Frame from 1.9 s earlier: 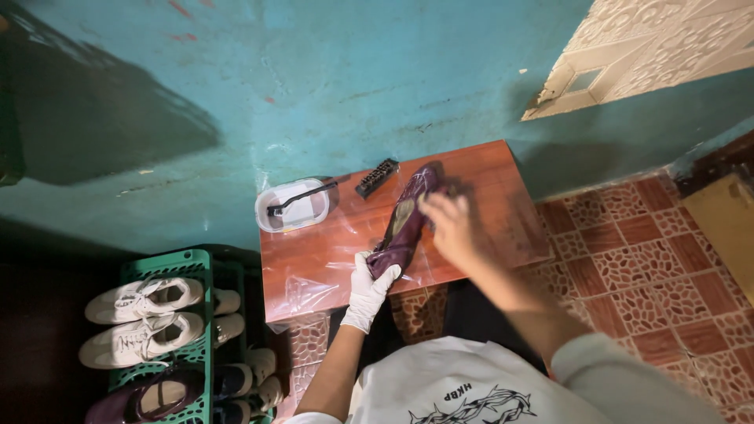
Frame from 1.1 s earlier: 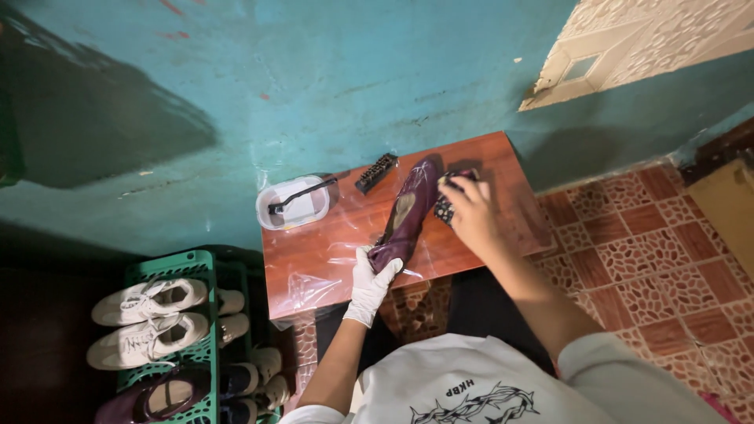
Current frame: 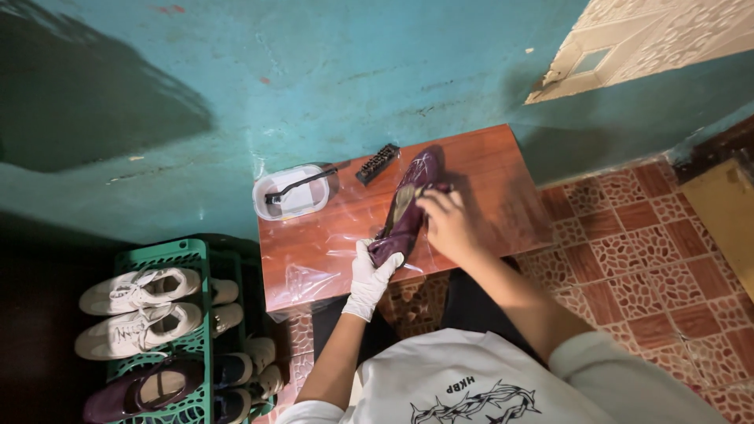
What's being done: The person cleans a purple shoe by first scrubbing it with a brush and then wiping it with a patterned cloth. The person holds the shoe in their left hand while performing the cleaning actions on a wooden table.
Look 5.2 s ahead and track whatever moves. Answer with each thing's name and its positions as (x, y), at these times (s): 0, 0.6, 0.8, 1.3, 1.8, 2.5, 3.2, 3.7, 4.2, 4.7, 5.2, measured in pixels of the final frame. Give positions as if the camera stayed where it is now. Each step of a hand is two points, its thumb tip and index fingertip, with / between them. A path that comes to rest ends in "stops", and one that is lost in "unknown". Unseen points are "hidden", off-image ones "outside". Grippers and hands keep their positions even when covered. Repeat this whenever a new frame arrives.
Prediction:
purple strap shoe: (405, 207) (412, 210) (411, 212) (411, 207) (414, 211) (421, 211) stops
black floral cloth: (434, 194) (422, 252) (431, 233) (412, 215) (417, 218) (406, 230) (407, 241) (415, 237) (425, 252) (418, 261) (412, 250)
left hand: (399, 255)/(378, 245) (395, 255)/(367, 237) (401, 258)/(365, 229) (399, 254)/(372, 233) (409, 262)/(373, 232) (408, 261)/(375, 232) (406, 264)/(378, 234) (408, 262)/(378, 237) (408, 261)/(379, 237) (405, 263)/(378, 236) (409, 267)/(381, 236)
right hand: (434, 217)/(418, 203) (421, 246)/(408, 239) (438, 229)/(422, 221) (423, 248)/(401, 245) (421, 230)/(405, 222) (408, 231)/(392, 220) (417, 241)/(399, 234) (427, 238)/(410, 236) (429, 253)/(414, 251) (414, 264)/(403, 267) (411, 269)/(401, 275)

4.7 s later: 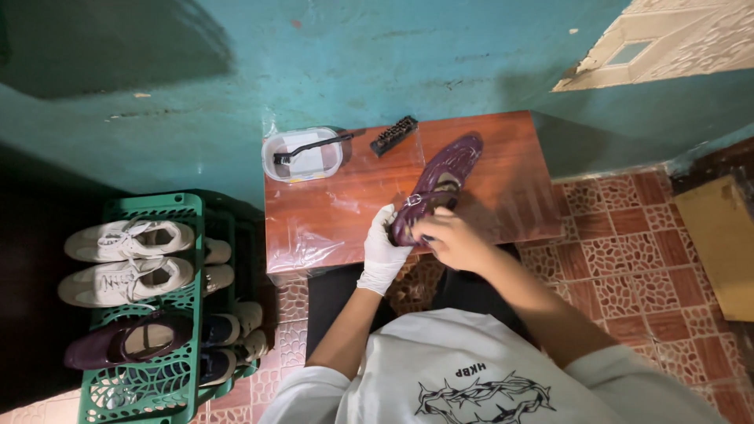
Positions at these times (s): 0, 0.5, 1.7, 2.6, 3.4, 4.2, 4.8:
purple strap shoe: (436, 187) (438, 187) (444, 174) (446, 171) (463, 169) (467, 174) (478, 166)
black floral cloth: (431, 236) (426, 224) (481, 201) (493, 196) (492, 197) (470, 242) (501, 228)
left hand: (415, 238)/(389, 208) (418, 242)/(393, 208) (452, 216)/(422, 179) (432, 205)/(428, 205) (462, 192)/(451, 201) (456, 209)/(453, 214) (461, 206)/(458, 209)
right hand: (426, 238)/(416, 240) (422, 243)/(413, 248) (495, 194)/(488, 189) (501, 188)/(502, 169) (492, 213)/(472, 209) (481, 260)/(460, 271) (509, 260)/(480, 259)

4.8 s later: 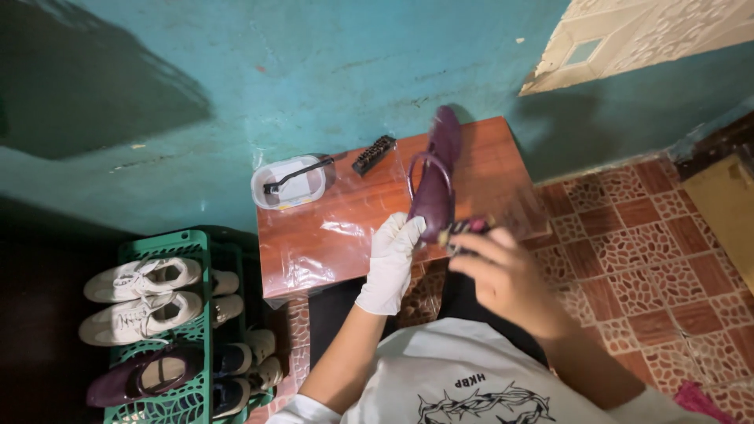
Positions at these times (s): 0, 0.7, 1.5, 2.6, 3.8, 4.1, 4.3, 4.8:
purple strap shoe: (436, 177) (441, 170) (428, 192) (433, 200) (437, 207) (426, 209) stops
black floral cloth: (464, 233) (481, 227) (497, 236) (503, 202) (484, 247) (508, 247) (505, 244) (457, 221)
left hand: (426, 216)/(423, 219) (436, 227)/(439, 229) (413, 205)/(417, 211) (404, 209)/(428, 211) (409, 229)/(417, 232) (438, 259)/(422, 244) (430, 264)/(415, 253) (429, 273)/(420, 258)
right hand: (476, 263)/(446, 264) (485, 238)/(471, 223) (510, 232)/(508, 216) (505, 219)/(486, 207) (480, 235)/(481, 214) (510, 223)/(514, 205) (516, 218)/(519, 203) (450, 217)/(460, 190)

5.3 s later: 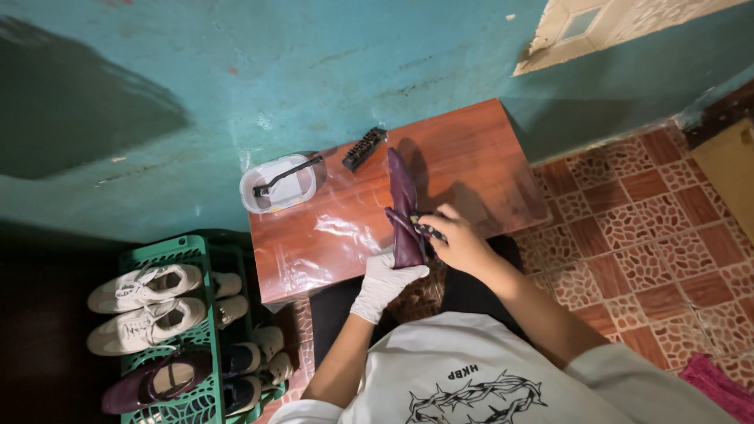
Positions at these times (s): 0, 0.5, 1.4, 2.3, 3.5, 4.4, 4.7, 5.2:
purple strap shoe: (405, 212) (416, 204) (412, 201) (405, 204) (421, 191) stops
black floral cloth: (429, 232) (456, 246) (470, 204) (506, 187) (412, 221) (421, 235) (432, 207) (419, 216)
left hand: (426, 272)/(416, 267) (432, 265)/(429, 259) (434, 281)/(383, 218) (385, 239)/(377, 224) (424, 231)/(396, 212) (420, 243)/(389, 213) stops
right hand: (429, 237)/(418, 222) (457, 233)/(440, 224) (470, 197)/(474, 175) (510, 176)/(526, 163) (423, 215)/(404, 198) (431, 235)/(411, 226) (439, 204)/(422, 188) (424, 209)/(406, 194)

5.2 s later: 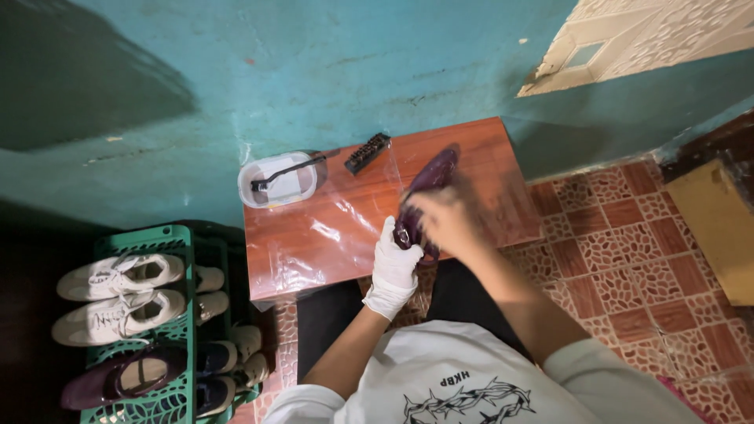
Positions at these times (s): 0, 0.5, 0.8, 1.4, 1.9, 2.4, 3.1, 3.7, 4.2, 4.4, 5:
purple strap shoe: (424, 198) (422, 201) (421, 202) (430, 203) (428, 209) (424, 216) (425, 215) (419, 215) stops
black floral cloth: (422, 220) (434, 223) (435, 227) (445, 215) (443, 195) (456, 191) (460, 166) (469, 178) (473, 179) (440, 190) (416, 233)
left hand: (418, 248)/(390, 218) (424, 249)/(387, 218) (424, 246)/(381, 216) (423, 246)/(403, 220) (417, 250)/(403, 222) (406, 257)/(397, 230) (399, 261)/(395, 235) (392, 259)/(388, 233) (394, 243)/(389, 226) (390, 241)/(382, 227) (389, 256)/(392, 242)
right hand: (427, 214)/(411, 197) (438, 210)/(423, 191) (445, 219)/(432, 199) (458, 203)/(451, 180) (455, 185)/(446, 163) (467, 179)/(456, 158) (469, 182)/(460, 156) (474, 188)/(463, 163) (482, 188)/(469, 159) (457, 218)/(428, 199) (434, 256)/(404, 238)

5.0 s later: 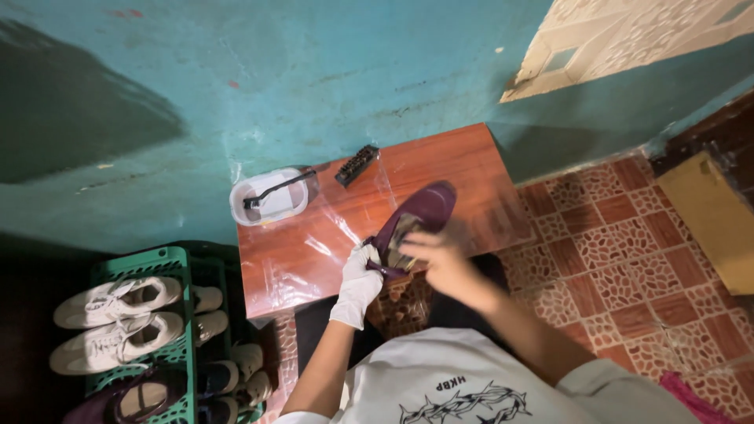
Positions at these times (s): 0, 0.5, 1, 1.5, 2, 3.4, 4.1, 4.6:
black floral cloth: (406, 243) (444, 224) (450, 178) (446, 254) (456, 202) (444, 186) (437, 194) (448, 194)
left hand: (383, 266)/(386, 252) (377, 274)/(381, 260) (378, 264)/(374, 251) (382, 273)/(380, 262) (383, 276)/(385, 269) (398, 272)/(390, 242) (397, 279)/(390, 249) (395, 278)/(390, 250)
right hand: (425, 264)/(394, 248) (451, 252)/(434, 222) (462, 196)/(451, 166) (447, 255)/(427, 233) (458, 236)/(448, 202) (455, 196)/(442, 179) (437, 221)/(425, 207) (450, 206)/(439, 197)

